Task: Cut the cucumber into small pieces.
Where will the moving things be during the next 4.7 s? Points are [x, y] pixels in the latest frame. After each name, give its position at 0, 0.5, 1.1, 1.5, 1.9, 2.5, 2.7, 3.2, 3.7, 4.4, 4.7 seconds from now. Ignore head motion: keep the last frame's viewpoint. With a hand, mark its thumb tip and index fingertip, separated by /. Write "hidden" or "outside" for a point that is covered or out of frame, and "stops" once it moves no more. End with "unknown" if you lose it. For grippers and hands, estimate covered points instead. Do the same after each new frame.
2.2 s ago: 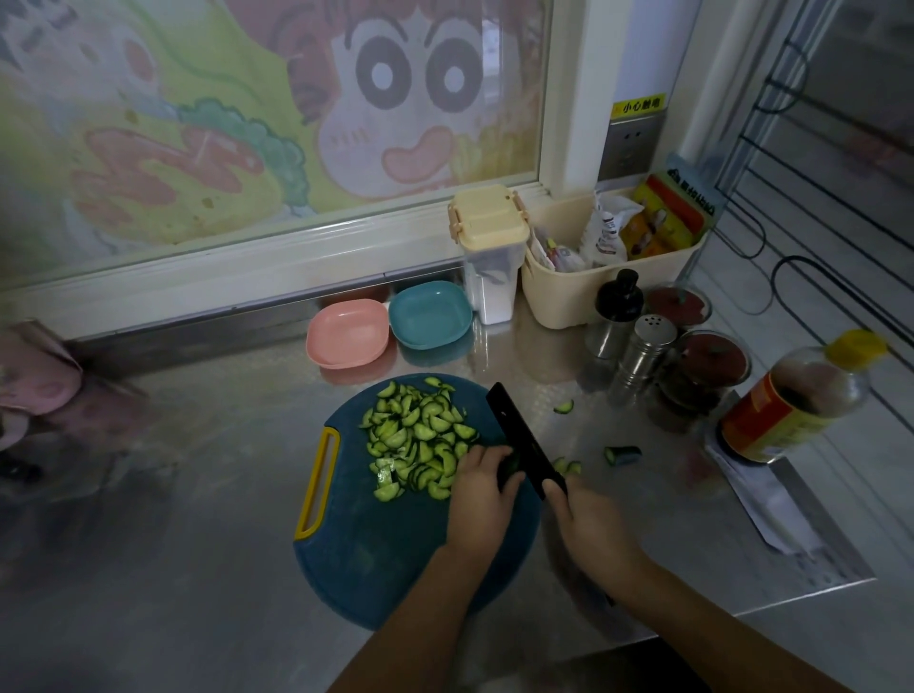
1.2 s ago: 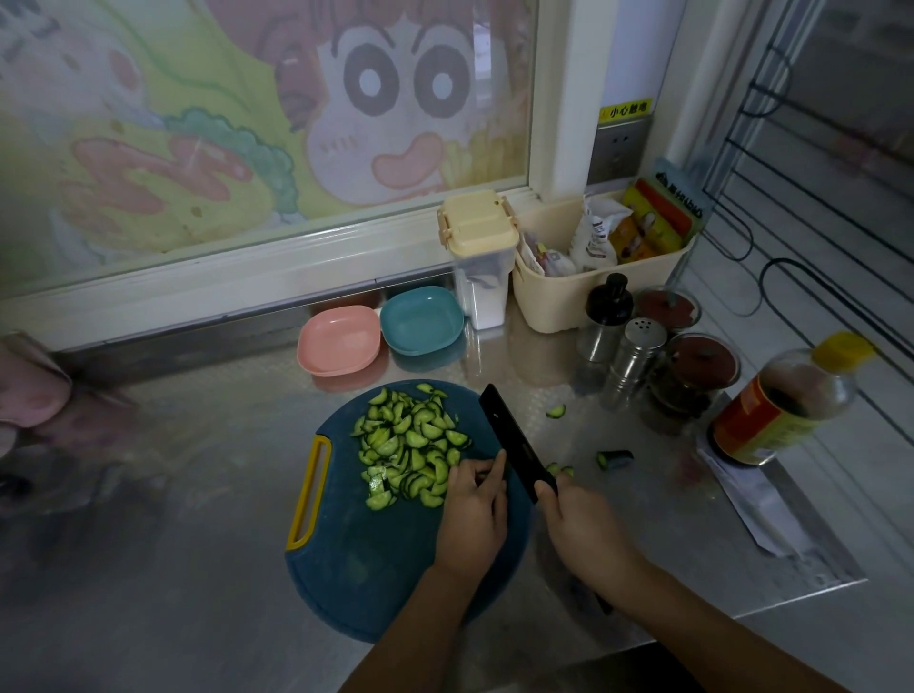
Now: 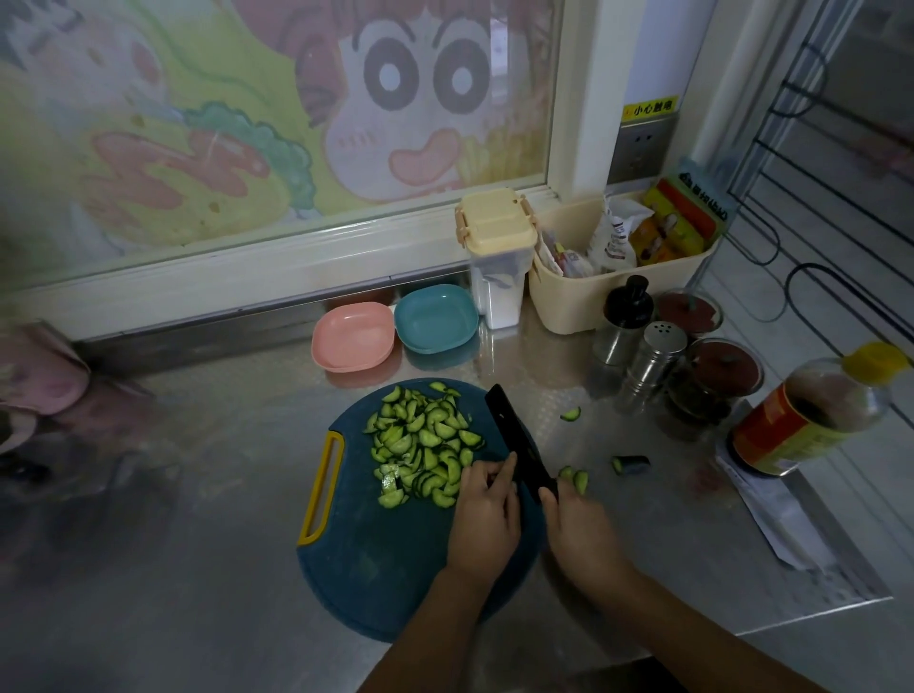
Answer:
right hand: [546, 479]/[550, 479] [549, 476]/[551, 489] [540, 481]/[542, 483] [540, 480]/[547, 475] [546, 479]/[548, 484] [540, 483]/[541, 494] [530, 482]/[537, 499] [538, 482]/[541, 493] [544, 486]/[546, 489] [528, 487]/[537, 505] [533, 488]/[535, 502]

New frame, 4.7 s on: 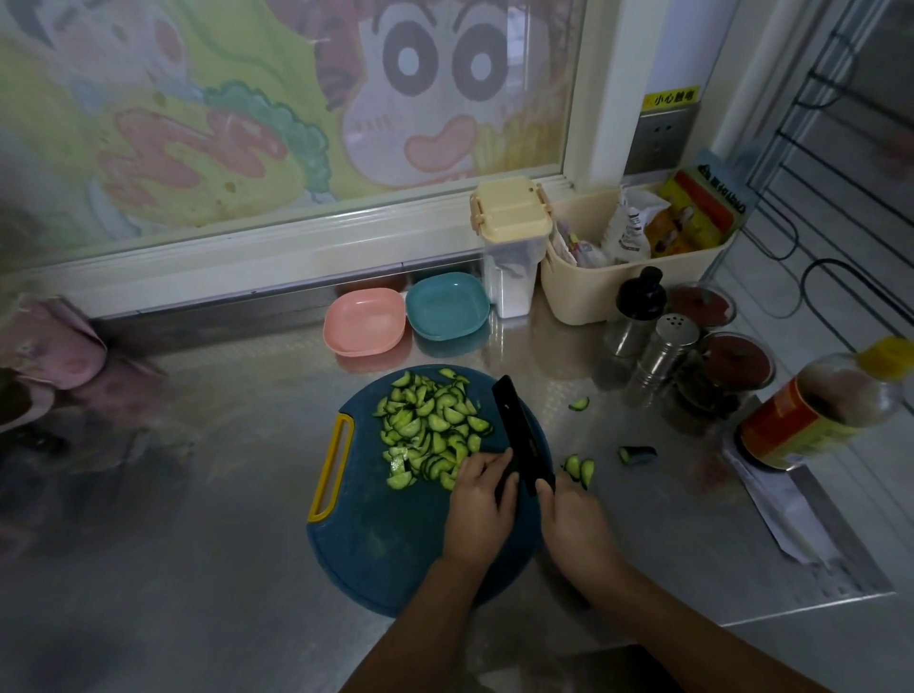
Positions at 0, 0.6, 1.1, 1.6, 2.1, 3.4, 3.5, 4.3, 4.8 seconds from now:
left hand: [512, 470]/[509, 447] [513, 471]/[508, 449] [511, 472]/[506, 467] stops

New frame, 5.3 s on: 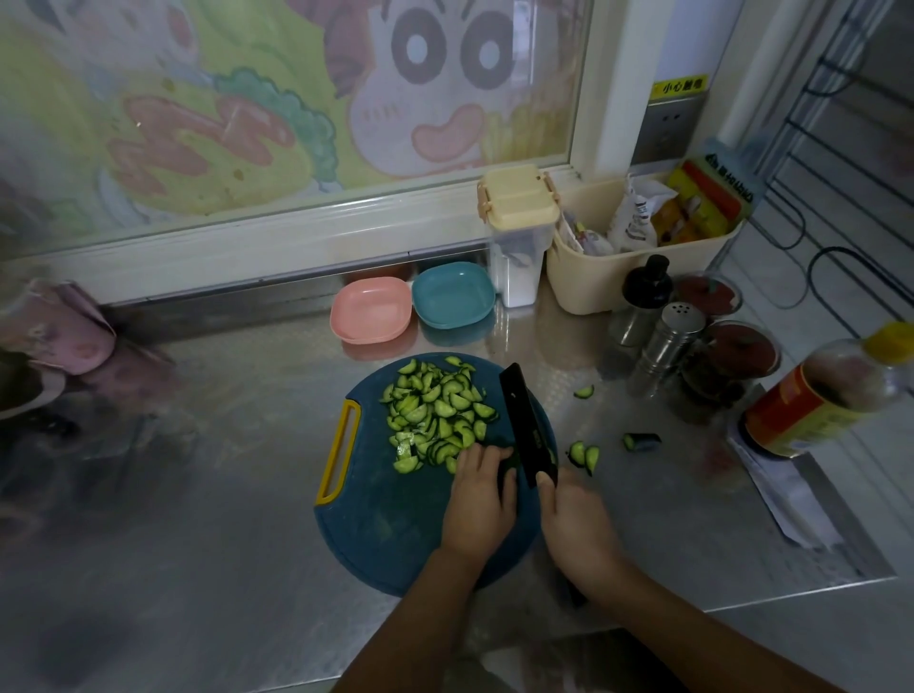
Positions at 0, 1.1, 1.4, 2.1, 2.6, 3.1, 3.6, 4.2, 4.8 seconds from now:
black kitchen knife: [531, 440] [529, 447] [526, 450] [518, 432] [492, 444] [503, 446] [551, 423] [576, 399] [565, 427]
dark green cucumber piece: [504, 474] [504, 474] [505, 475] [498, 495] stops
small bunch of cucumber slices: [542, 452] [542, 452] [542, 452] [542, 452] [542, 452] [542, 452] [542, 452] [506, 438] [473, 425]
left hand: [510, 464]/[509, 454] [510, 465]/[510, 453] [509, 469]/[513, 456] [501, 494]/[503, 469] [502, 506]/[506, 417] [446, 476]/[440, 407] [444, 436]/[433, 402] [524, 469]/[533, 461] [479, 454]/[476, 451]
right hand: [542, 466]/[542, 478] [539, 471]/[537, 489] [535, 478]/[534, 491] [526, 452]/[534, 457] [503, 452]/[509, 421] [516, 473]/[527, 447] [571, 445]/[597, 454] [592, 421]/[616, 437] [579, 446]/[599, 469]

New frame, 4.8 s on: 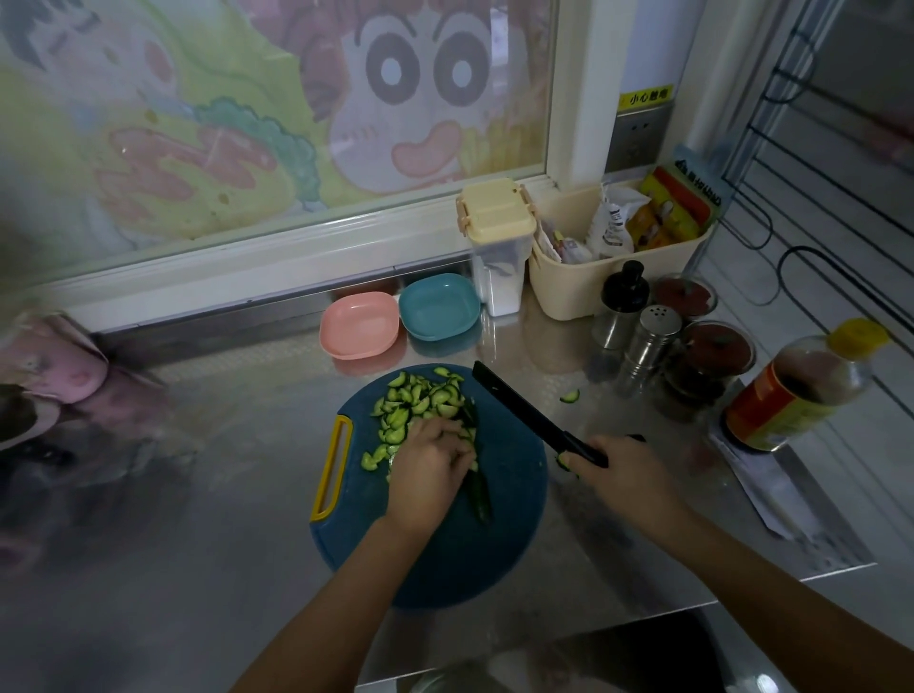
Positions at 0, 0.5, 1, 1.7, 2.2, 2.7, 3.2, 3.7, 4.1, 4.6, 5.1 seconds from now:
black kitchen knife: [550, 433] [549, 456] [547, 442] [536, 441] [537, 440] [528, 446] [526, 436] [529, 444] stops
dark green cucumber piece: [480, 496] [479, 501] [514, 457] [514, 460] [514, 461] [513, 463] [512, 462] [508, 469] stops
left hand: [469, 462]/[465, 460] [488, 497]/[474, 481] [520, 455]/[508, 424] [522, 460]/[515, 430] [520, 460]/[511, 434] [519, 466]/[512, 435] [520, 461]/[514, 434] [515, 465]/[510, 440] stops
right hand: [564, 451]/[584, 473] [564, 475]/[576, 494] [560, 460]/[568, 476] [550, 457]/[553, 456] [552, 455]/[557, 461] [531, 503]/[553, 483] [539, 451]/[548, 453] [546, 464]/[549, 468] [546, 468]/[552, 476] [531, 466]/[538, 468] [542, 467]/[546, 470]

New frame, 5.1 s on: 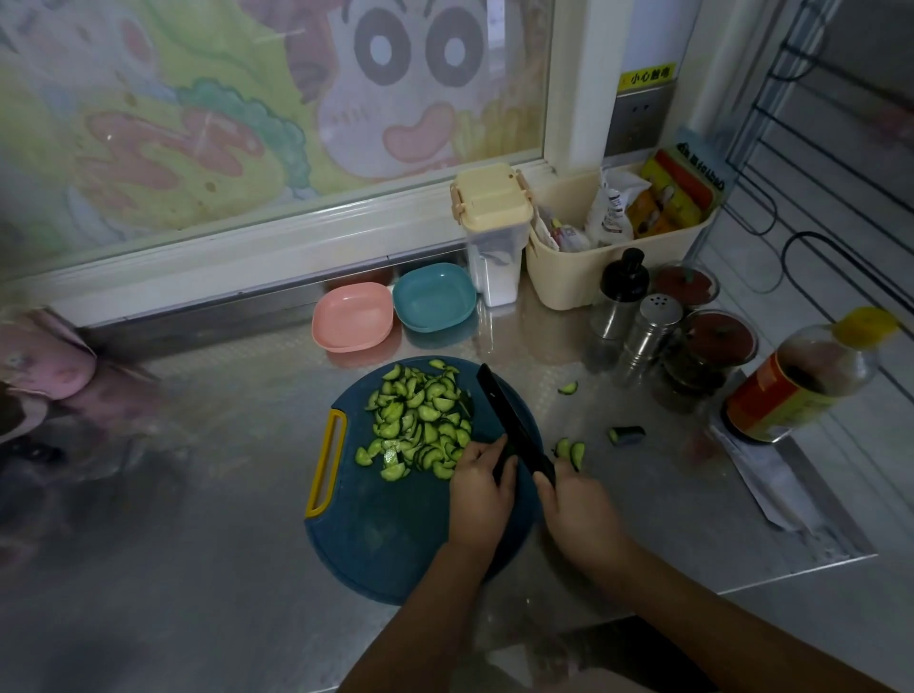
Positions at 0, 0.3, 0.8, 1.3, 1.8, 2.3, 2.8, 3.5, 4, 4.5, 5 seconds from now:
right hand: [539, 461]/[543, 464] [540, 464]/[543, 466] [529, 466]/[535, 470] [538, 463]/[541, 469] [539, 469]/[544, 472] [527, 468]/[535, 471] [536, 472]/[541, 489] [537, 476]/[540, 480] [535, 473]/[540, 488] [536, 480]/[540, 499] [525, 478]/[534, 481]

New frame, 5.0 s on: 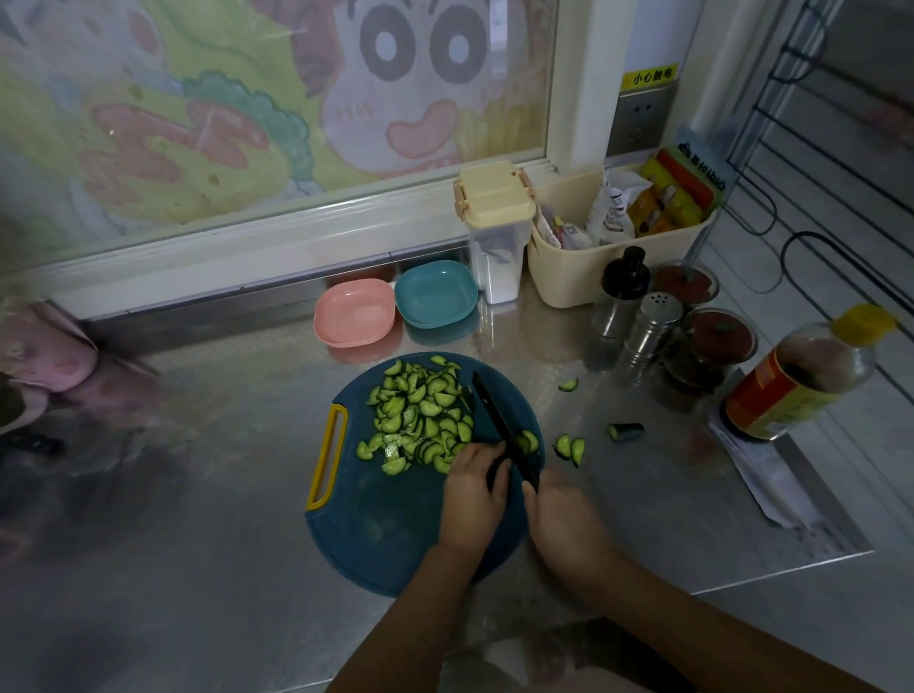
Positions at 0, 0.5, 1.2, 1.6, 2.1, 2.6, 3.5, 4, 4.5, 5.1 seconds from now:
left hand: [504, 459]/[503, 446] [503, 460]/[502, 453] [500, 461]/[500, 456] [501, 459]/[502, 454] [498, 461]/[500, 456] [498, 460]/[500, 455] [498, 459]/[498, 459] [497, 460]/[499, 460] [491, 459]/[497, 462] [509, 469]/[510, 471]
right hand: [525, 472]/[535, 477] [531, 468]/[537, 488] [530, 477]/[533, 483] [529, 473]/[533, 487] [532, 474]/[538, 494] [532, 480]/[539, 501] [529, 473]/[534, 489] [529, 479]/[533, 494] [524, 476]/[529, 490] [534, 477]/[536, 489]

